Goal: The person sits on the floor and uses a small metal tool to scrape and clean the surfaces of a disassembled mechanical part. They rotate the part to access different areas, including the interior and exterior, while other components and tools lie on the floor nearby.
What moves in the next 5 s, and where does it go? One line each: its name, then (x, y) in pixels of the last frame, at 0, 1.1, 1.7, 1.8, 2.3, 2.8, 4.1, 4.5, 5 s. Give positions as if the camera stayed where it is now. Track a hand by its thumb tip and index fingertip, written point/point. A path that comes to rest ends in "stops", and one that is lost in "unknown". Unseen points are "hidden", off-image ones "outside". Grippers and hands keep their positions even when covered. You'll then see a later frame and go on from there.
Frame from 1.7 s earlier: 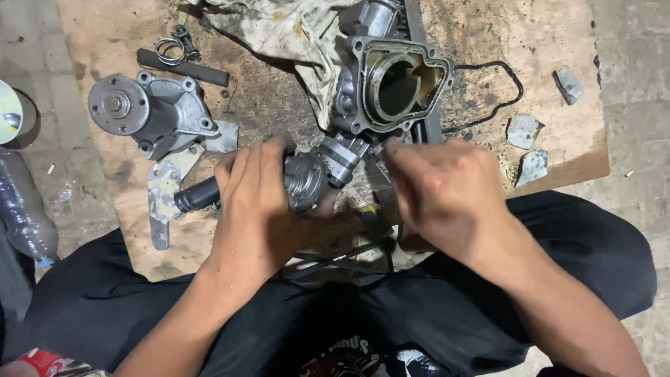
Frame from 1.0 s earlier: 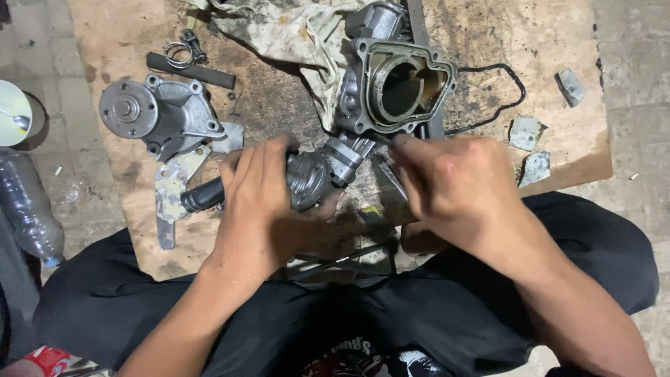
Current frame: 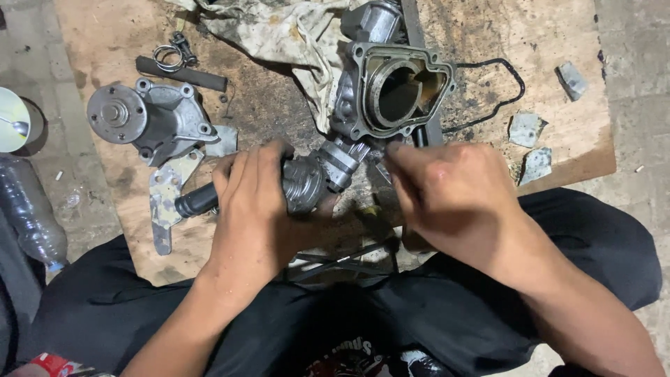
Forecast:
left hand: (331, 215)/(286, 142) (334, 215)/(289, 143) (324, 222)/(290, 145) (332, 214)/(287, 141) (330, 208)/(283, 138) (299, 193)/(286, 139) (281, 214)/(290, 144) (330, 204)/(288, 146) (294, 213)/(292, 148)
right hand: (407, 164)/(404, 170) (407, 157)/(400, 155) (407, 163)/(400, 169) (406, 161)/(398, 177) (406, 149)/(408, 185) (380, 166)/(382, 176) (417, 151)/(398, 163) (399, 152)/(400, 169) (396, 176)/(406, 201)

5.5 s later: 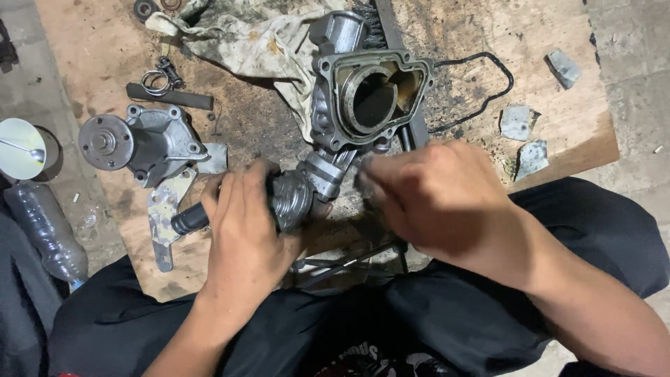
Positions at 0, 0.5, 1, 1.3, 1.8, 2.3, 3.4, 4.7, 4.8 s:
grey metal engine housing with black pipe: (336, 137) (339, 139) (337, 140) (336, 140) (334, 142) (337, 144) (323, 126) (336, 145) (335, 143)
flat dark scraper blade: hidden hidden (355, 168) (364, 159) (365, 156) (368, 159) (414, 124) (417, 135) (417, 135)
left hand: (285, 225)/(267, 162) (289, 220)/(272, 163) (306, 219)/(271, 166) (317, 212)/(275, 166) (316, 212)/(272, 167) (317, 214)/(277, 172) (314, 206)/(265, 159) (317, 208)/(275, 168) (316, 207)/(274, 169)
right hand: (369, 171)/(395, 203) (369, 179)/(391, 207) (373, 183)/(389, 205) (378, 165)/(380, 179) (382, 159)/(384, 176) (383, 168)/(382, 174) (434, 123)/(439, 101) (397, 187)/(413, 195) (380, 185)/(393, 198)

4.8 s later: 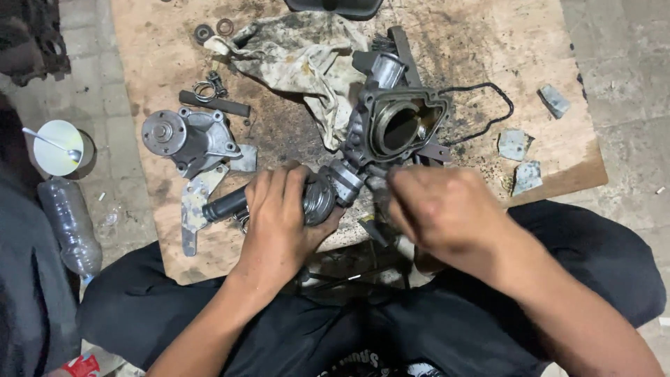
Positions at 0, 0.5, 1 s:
slim silver metal chisel: hidden (421, 193) (412, 222)
right hand: (399, 190)/(409, 202) (410, 201)/(407, 190) (379, 201)/(367, 205)

